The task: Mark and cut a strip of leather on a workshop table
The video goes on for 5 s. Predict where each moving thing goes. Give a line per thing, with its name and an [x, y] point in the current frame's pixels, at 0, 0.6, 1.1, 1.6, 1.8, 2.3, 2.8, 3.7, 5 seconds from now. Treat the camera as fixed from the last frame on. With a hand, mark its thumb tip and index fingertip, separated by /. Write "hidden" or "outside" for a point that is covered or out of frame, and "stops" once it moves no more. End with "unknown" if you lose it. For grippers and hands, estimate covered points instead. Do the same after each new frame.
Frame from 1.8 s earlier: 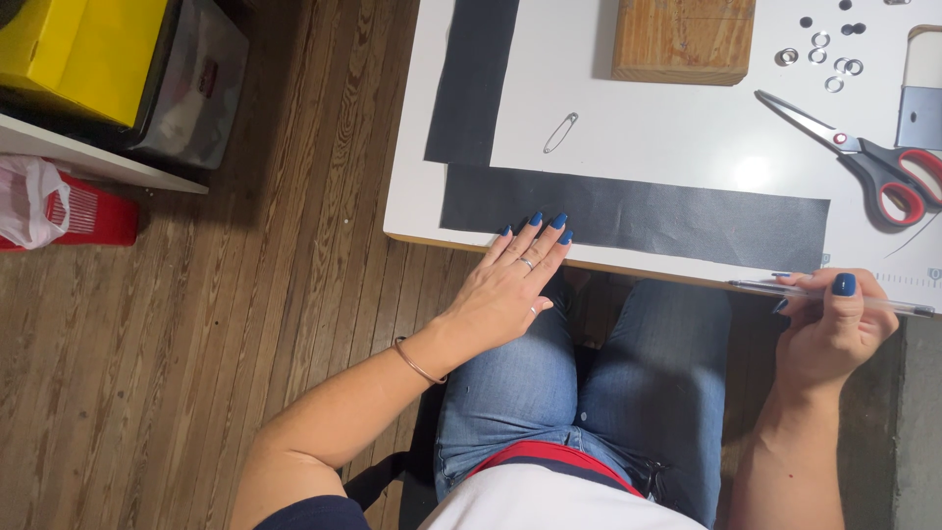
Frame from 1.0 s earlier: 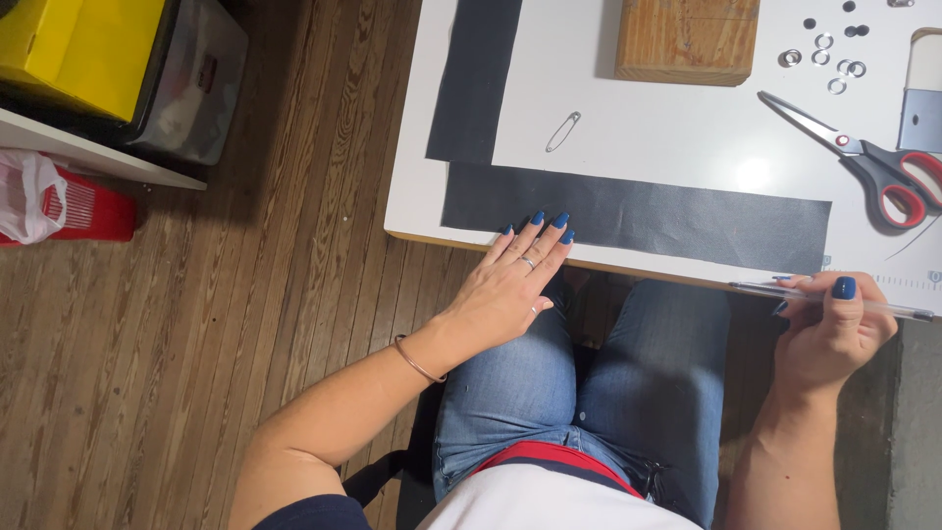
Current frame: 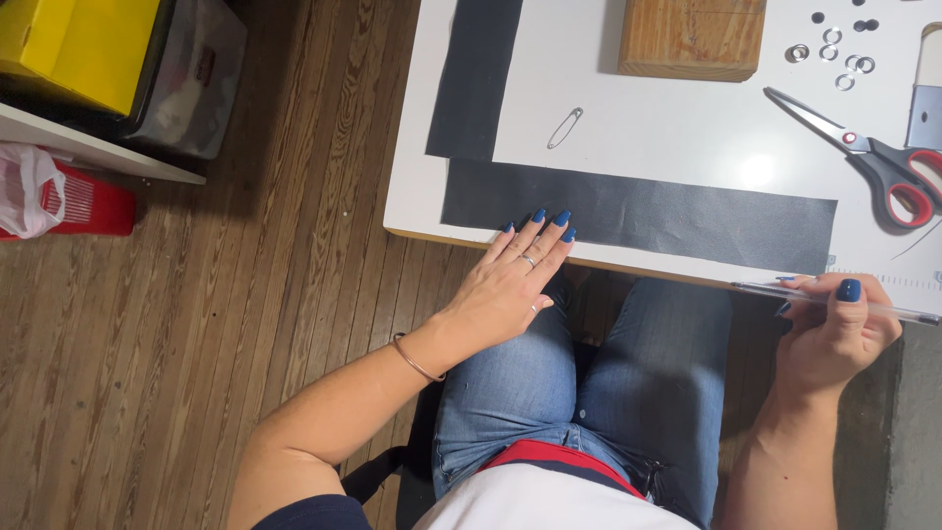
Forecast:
clear ballpoint pen: [838, 300] [838, 300] [839, 304] [934, 232] [933, 223] outside outside [912, 239] [890, 229]
left hand: [544, 300]/[569, 242] [545, 300]/[569, 242] [588, 347]/[619, 311] [712, 348]/[749, 303] [704, 339]/[739, 279] [704, 336]/[733, 278] stops
right hand: [847, 285]/[808, 296] [847, 285]/[807, 296] [852, 284]/[808, 294] [907, 221]/[912, 220] [909, 214]/[911, 218] [928, 223]/[928, 220] [923, 221]/[922, 221] [885, 214]/[876, 238] [830, 240]/[827, 224]

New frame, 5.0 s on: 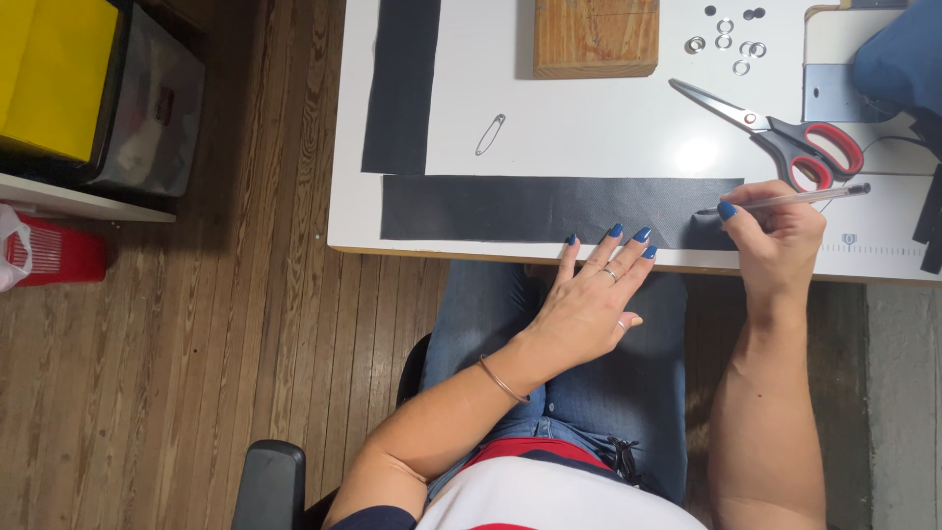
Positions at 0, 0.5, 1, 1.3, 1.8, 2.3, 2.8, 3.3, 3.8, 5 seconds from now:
clear ballpoint pen: [782, 200] [784, 199] [870, 209] [861, 207] [857, 208] [840, 204] [808, 204] [805, 201] [791, 204] [798, 200]
right hand: [734, 215]/[728, 201] [734, 215]/[729, 200] [885, 197]/[830, 208] [861, 190]/[819, 204] [850, 192]/[819, 204] [809, 191]/[786, 203] [761, 195]/[752, 205] stops

